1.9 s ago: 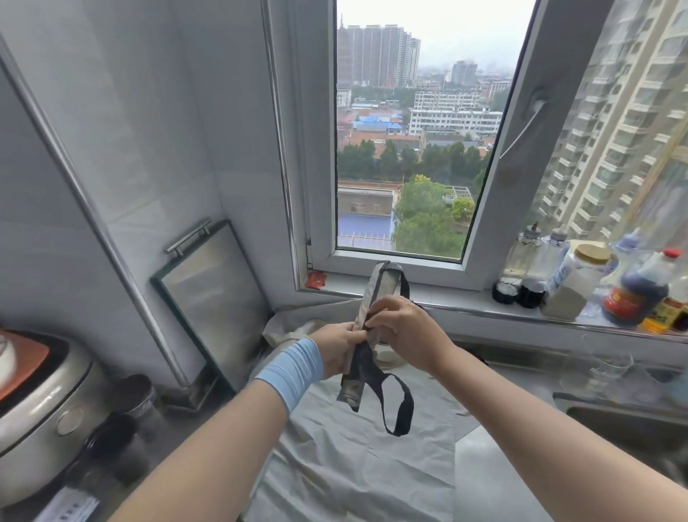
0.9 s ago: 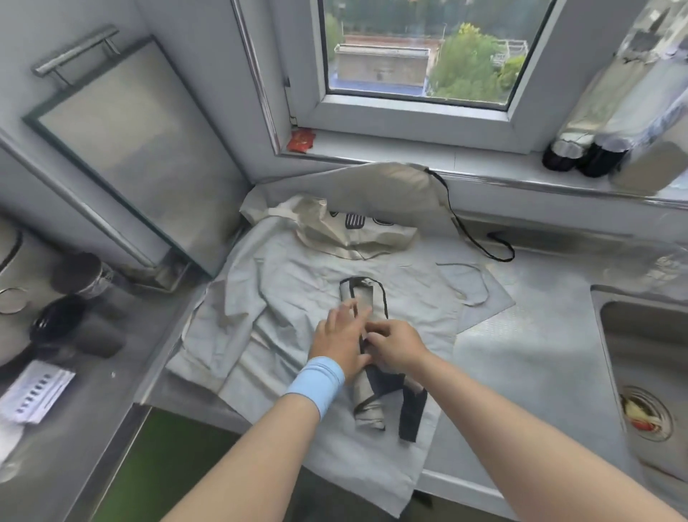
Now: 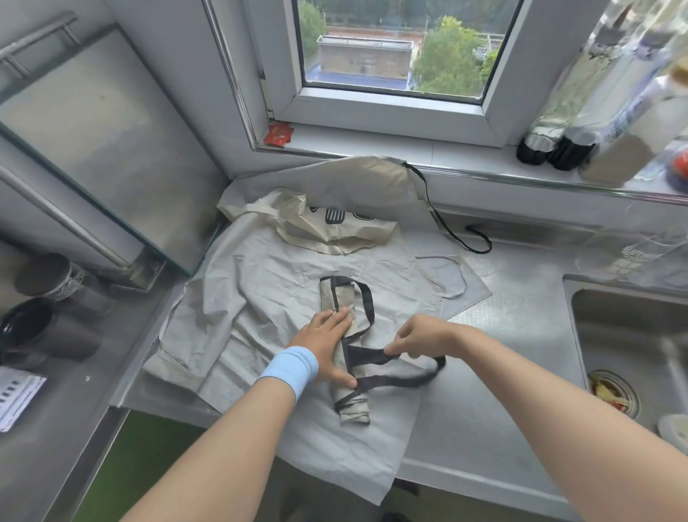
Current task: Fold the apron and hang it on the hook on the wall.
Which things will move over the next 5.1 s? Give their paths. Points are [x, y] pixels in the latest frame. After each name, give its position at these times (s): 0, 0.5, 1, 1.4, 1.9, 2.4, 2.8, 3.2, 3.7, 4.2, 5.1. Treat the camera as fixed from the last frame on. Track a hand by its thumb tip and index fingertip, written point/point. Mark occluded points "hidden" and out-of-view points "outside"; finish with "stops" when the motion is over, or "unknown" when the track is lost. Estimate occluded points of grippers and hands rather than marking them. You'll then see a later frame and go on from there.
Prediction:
beige apron with black trim and straps: [347, 350] [352, 348] [354, 349] [348, 314] [324, 239] [306, 193] [289, 154] [289, 127] [284, 122] [275, 90] [265, 142]
left hand: [354, 382]/[351, 313] [363, 381]/[340, 298] [356, 346]/[339, 345] [353, 317]/[347, 312] [331, 252]/[339, 235] [332, 220]/[324, 204] [313, 195]/[311, 153] [306, 150]/[266, 93] [294, 152]/[290, 133] [266, 120]/[277, 121] [256, 99]/[257, 101]
right hand: [385, 349]/[398, 356] [354, 335]/[345, 308] [361, 332]/[353, 331] [371, 278]/[360, 258] [342, 203]/[346, 210] [317, 142]/[322, 142] [283, 170]/[306, 97] [282, 129]/[284, 137] [297, 83]/[311, 97] [334, 94]/[341, 93] [240, 76]/[248, 74]

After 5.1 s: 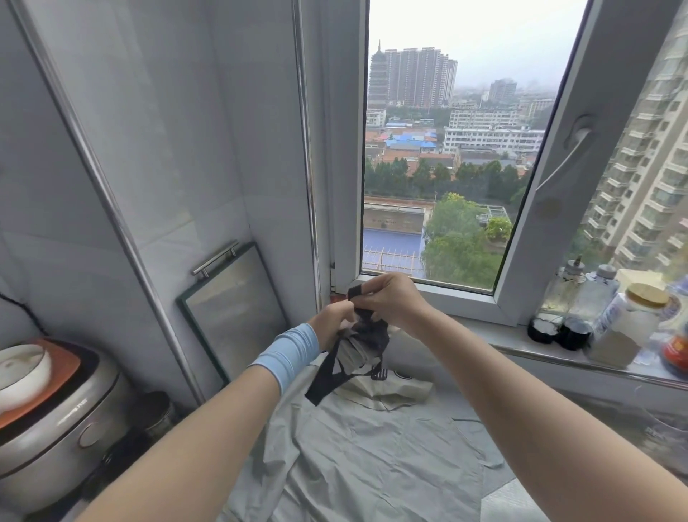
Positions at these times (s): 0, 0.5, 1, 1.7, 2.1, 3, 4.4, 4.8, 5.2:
beige apron with black trim and straps: [361, 339] [371, 338] [352, 312] [381, 356] [367, 364] [367, 365] [344, 377] [335, 366] [331, 349]
left hand: [358, 314]/[361, 319] [373, 308]/[375, 304] [331, 283]/[335, 298] [372, 328]/[400, 325] [360, 330]/[365, 333] [362, 327]/[373, 331] [329, 399]/[329, 379] [317, 372]/[309, 365] [317, 359]/[320, 342]
right hand: [351, 302]/[354, 300] [368, 300]/[359, 300] [388, 332]/[382, 327] [406, 336]/[399, 349] [378, 327]/[375, 333] [375, 321]/[374, 317] [324, 325]/[325, 332] [337, 312]/[331, 327] [327, 292]/[325, 314]

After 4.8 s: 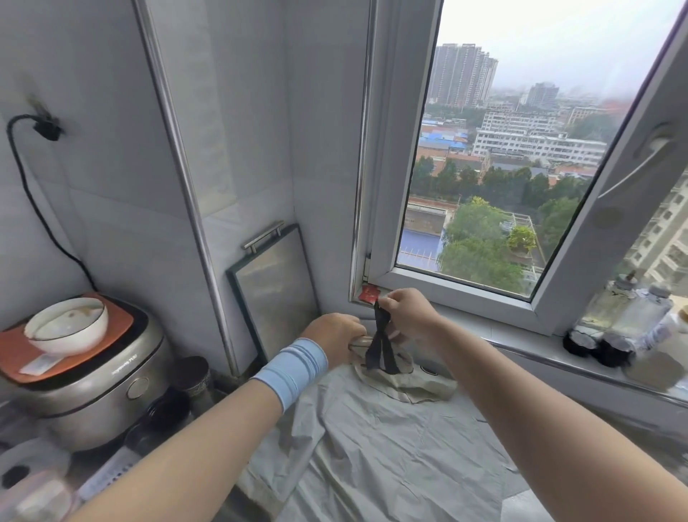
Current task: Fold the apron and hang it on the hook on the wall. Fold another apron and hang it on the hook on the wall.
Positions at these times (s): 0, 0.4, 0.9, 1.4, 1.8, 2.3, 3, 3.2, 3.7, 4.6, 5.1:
beige apron with black trim and straps: [380, 351] [376, 333] [345, 257] [336, 100] [335, 2] outside [330, 6] [332, 10] [335, 30] [324, 38] [306, 34]
left hand: [361, 354]/[353, 346] [365, 341]/[367, 326] [344, 224]/[345, 229] [333, 46]/[329, 64] outside outside outside outside [320, 8]/[323, 31] [309, 18]/[312, 18] [361, 202]/[366, 205]
right hand: [386, 298]/[379, 313] [377, 278]/[373, 299] [343, 202]/[342, 210] [341, 52]/[343, 72] outside outside outside outside [356, 14]/[341, 24] [351, 16]/[345, 10] [378, 205]/[373, 206]

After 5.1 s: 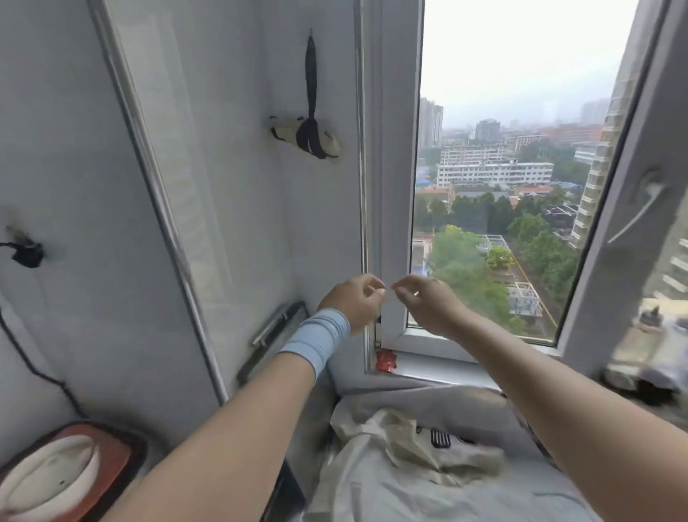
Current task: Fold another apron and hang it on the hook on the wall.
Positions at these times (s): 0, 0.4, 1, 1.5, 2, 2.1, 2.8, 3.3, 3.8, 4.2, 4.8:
cream apron with utensil print and white straps: [419, 500] [419, 500] [419, 500] [529, 495] outside outside outside outside outside outside outside
left hand: [383, 289]/[387, 290] [436, 423]/[439, 423] [419, 454]/[433, 417] [436, 420]/[437, 417] outside outside outside outside outside outside outside
right hand: [398, 288]/[391, 288] [462, 438]/[454, 435] [498, 476]/[468, 439] [524, 426]/[516, 428] outside outside outside outside outside outside outside

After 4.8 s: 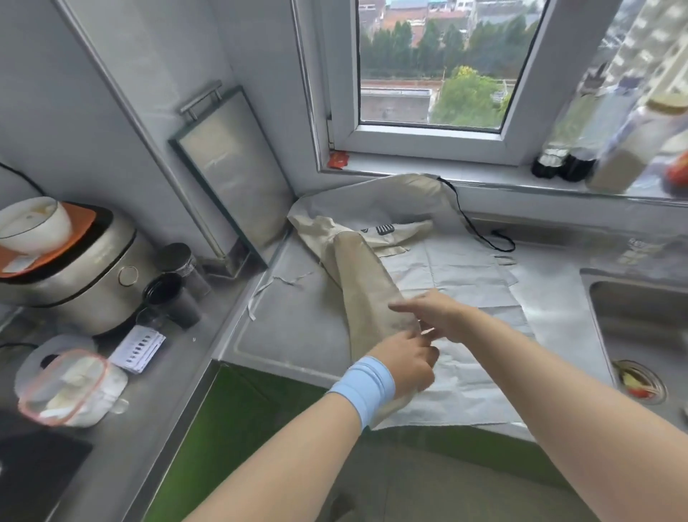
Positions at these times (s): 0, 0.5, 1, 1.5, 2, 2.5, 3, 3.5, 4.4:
cream apron with utensil print and white straps: [414, 296] [425, 323] [425, 332] [402, 304] [399, 295] [400, 276] [395, 254] [382, 268] [398, 277]
left hand: [396, 389]/[412, 392] [381, 352]/[383, 329] [376, 326]/[380, 319] [352, 246]/[365, 229] [347, 250]/[354, 251] [375, 238]/[367, 226] [334, 174]/[330, 166] [331, 234]/[346, 237] [353, 278]/[350, 272]
right hand: [389, 310]/[400, 319] [453, 367]/[460, 369] [429, 314]/[422, 302] [402, 260]/[395, 253] [393, 257]/[381, 247] [386, 208]/[383, 209] [378, 162]/[376, 143] [357, 230]/[361, 230] [403, 237]/[393, 231]

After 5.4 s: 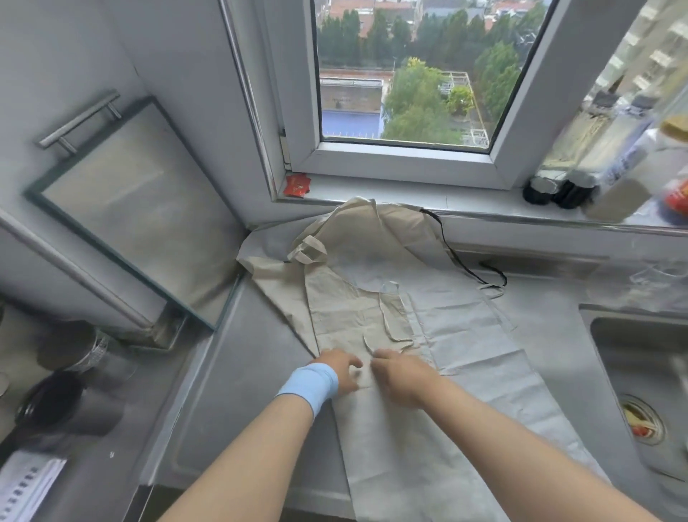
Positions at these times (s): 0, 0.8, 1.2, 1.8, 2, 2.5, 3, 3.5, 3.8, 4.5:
cream apron with utensil print and white straps: [414, 361] [425, 369] [438, 374] [463, 396] [441, 408] [392, 393] [388, 381] [389, 364] [383, 356] [373, 347]
left hand: [355, 381]/[361, 366] [409, 423]/[394, 366] [471, 491]/[457, 420] [492, 415]/[485, 421] [450, 376]/[454, 404] [348, 452]/[343, 446] [359, 376]/[372, 345] [389, 321]/[395, 306] [395, 301]/[398, 299] [336, 281]/[351, 263]
right hand: [385, 374]/[375, 369] [482, 424]/[470, 388] [539, 461]/[567, 415] [546, 438]/[522, 420] [482, 483]/[478, 465] [425, 460]/[404, 437] [421, 358]/[405, 348] [425, 318]/[417, 314] [401, 293]/[403, 296] [384, 283]/[368, 282]

